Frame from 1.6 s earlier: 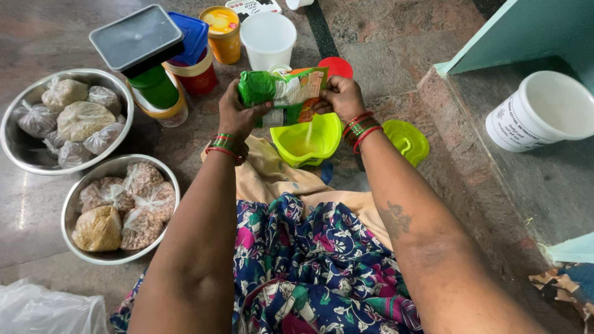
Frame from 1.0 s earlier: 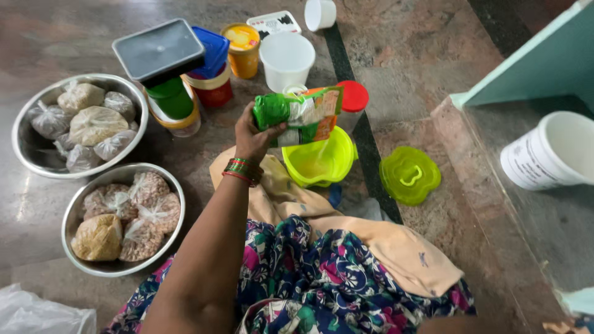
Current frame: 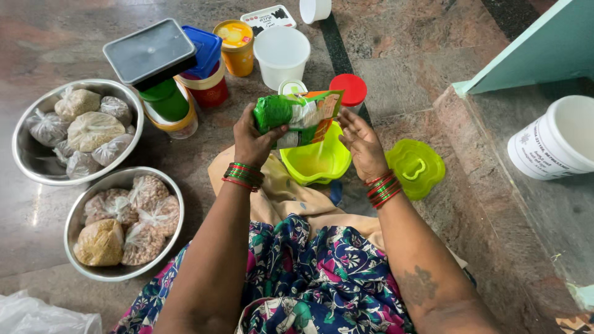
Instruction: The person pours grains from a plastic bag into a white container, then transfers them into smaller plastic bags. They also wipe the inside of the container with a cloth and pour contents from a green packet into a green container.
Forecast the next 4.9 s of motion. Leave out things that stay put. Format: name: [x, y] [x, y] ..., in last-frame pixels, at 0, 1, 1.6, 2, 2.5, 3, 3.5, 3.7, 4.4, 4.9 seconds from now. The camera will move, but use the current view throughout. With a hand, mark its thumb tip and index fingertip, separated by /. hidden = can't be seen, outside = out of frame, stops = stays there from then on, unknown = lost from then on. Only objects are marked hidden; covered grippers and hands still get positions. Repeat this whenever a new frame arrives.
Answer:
green and orange packet: [299, 118] [301, 122] [302, 130] stops
left hand: [286, 126]/[270, 108] [286, 132]/[271, 115] [278, 137]/[262, 112] [282, 133]/[270, 120] stops
right hand: [347, 131]/[344, 111] [337, 121]/[334, 118] [335, 126]/[331, 120] [335, 125]/[332, 125] stops

